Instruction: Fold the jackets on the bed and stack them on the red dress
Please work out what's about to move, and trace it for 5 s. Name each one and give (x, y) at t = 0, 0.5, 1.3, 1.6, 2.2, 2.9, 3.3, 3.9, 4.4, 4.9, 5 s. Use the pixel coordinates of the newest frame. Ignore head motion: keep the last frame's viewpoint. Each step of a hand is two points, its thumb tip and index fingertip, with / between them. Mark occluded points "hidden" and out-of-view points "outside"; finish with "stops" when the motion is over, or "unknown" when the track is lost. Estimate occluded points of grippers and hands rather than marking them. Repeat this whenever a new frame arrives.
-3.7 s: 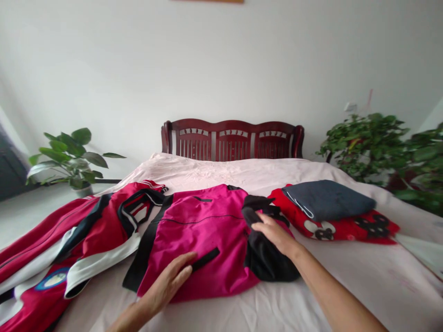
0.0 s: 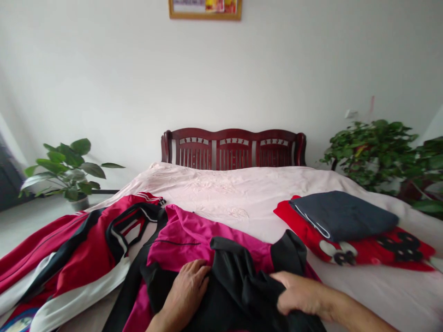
pink and black jacket: (220, 275) (220, 258) (220, 266) (221, 267) (224, 273) (221, 271) (223, 277) (219, 277) (220, 253) stops
left hand: (207, 276)/(214, 270) (203, 272)/(208, 259) (135, 289)/(126, 268) (136, 283)/(135, 268) (166, 253)/(169, 245) (165, 270)/(169, 257) (164, 268)/(167, 264) outside/(135, 312) (129, 263)/(128, 266) (159, 263)/(163, 247) (178, 277)/(187, 261)
right hand: (286, 315)/(268, 305) (246, 189)/(243, 175) (294, 245)/(295, 234) (300, 262)/(303, 252) (274, 261)/(268, 248) (272, 258)/(269, 243) (233, 309)/(232, 300) (295, 286)/(286, 279) (292, 239)/(288, 236) (278, 250)/(283, 249) (277, 244)/(280, 243)

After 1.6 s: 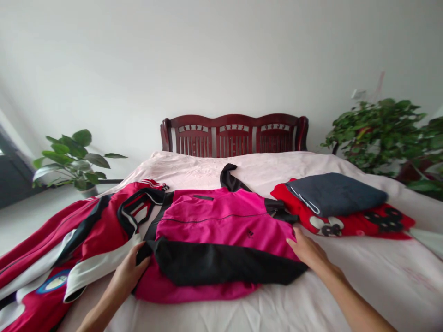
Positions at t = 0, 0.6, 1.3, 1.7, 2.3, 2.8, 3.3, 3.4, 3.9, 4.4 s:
pink and black jacket: (220, 240) (223, 244) (220, 243) (221, 247) (218, 247) (219, 228) stops
left hand: (147, 253)/(145, 242) (170, 228)/(173, 223) (172, 243)/(175, 233) (170, 240)/(172, 237) (126, 311)/(148, 273) (139, 237)/(139, 240) (165, 236)/(168, 224) (182, 247)/(189, 235) (191, 248)/(194, 233) (166, 224)/(175, 219)
right hand: (291, 235)/(294, 227) (267, 234)/(263, 224) (266, 232)/(264, 221) (230, 270)/(229, 264) (283, 252)/(276, 247) (284, 215)/(281, 213) (272, 225)/(277, 225) (271, 220)/(274, 220) (262, 209)/(262, 201) (267, 258)/(247, 241)

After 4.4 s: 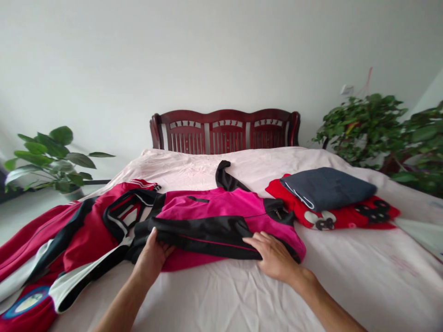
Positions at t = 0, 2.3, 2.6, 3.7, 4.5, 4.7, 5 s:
left hand: (157, 226)/(167, 220) (142, 240)/(135, 228) (141, 247)/(135, 235) (168, 259)/(174, 242) stops
right hand: (263, 256)/(244, 239) (296, 241)/(283, 229) (296, 241)/(282, 229) (195, 260)/(192, 255) (201, 252)/(200, 259) (179, 307)/(182, 311) (210, 288)/(201, 274)

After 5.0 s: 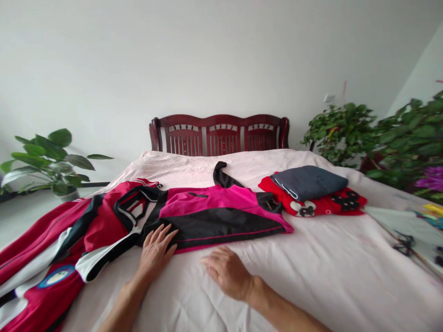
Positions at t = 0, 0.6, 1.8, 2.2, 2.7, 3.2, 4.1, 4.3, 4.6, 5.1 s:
pink and black jacket: (216, 216) (216, 218) (223, 238) (220, 238) (220, 235) (221, 232) (219, 230) (220, 230) (221, 225) (223, 223)
left hand: (174, 243)/(178, 231) (172, 251)/(177, 234) (165, 286)/(176, 268) (193, 224)/(194, 215) (184, 217)/(183, 211) (177, 211)/(176, 207) (173, 206)/(173, 203) (172, 204)/(174, 197) (168, 209)/(172, 209) (194, 225)/(201, 220)
right hand: (212, 261)/(205, 252) (282, 227)/(286, 220) (296, 228)/(293, 225) (226, 218)/(224, 207) (249, 209)/(247, 200) (251, 206)/(249, 200) (239, 191)/(241, 188) (240, 185)/(237, 183) (250, 189)/(244, 184) unknown

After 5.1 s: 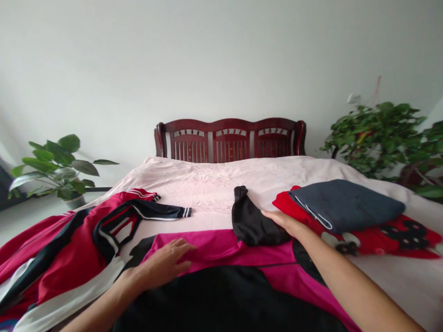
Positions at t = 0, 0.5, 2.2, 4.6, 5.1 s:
pink and black jacket: (226, 268) (227, 269) (226, 284) stops
left hand: (187, 262)/(197, 252) (202, 219)/(212, 228) (144, 242)/(145, 237) (148, 235)/(143, 231) (136, 252)/(142, 228)

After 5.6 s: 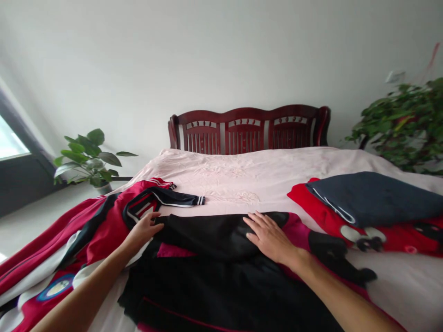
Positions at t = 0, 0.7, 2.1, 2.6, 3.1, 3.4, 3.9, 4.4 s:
pink and black jacket: (239, 266) (241, 267) (237, 272) (236, 272) (237, 275) (237, 276) (235, 267) (236, 270)
right hand: (249, 234)/(244, 220) (252, 234)/(251, 222) (281, 246)/(278, 250) (286, 274)/(281, 255) (312, 292)/(294, 287) (292, 261)/(283, 262) (270, 249)/(273, 253) (272, 250)/(266, 242)

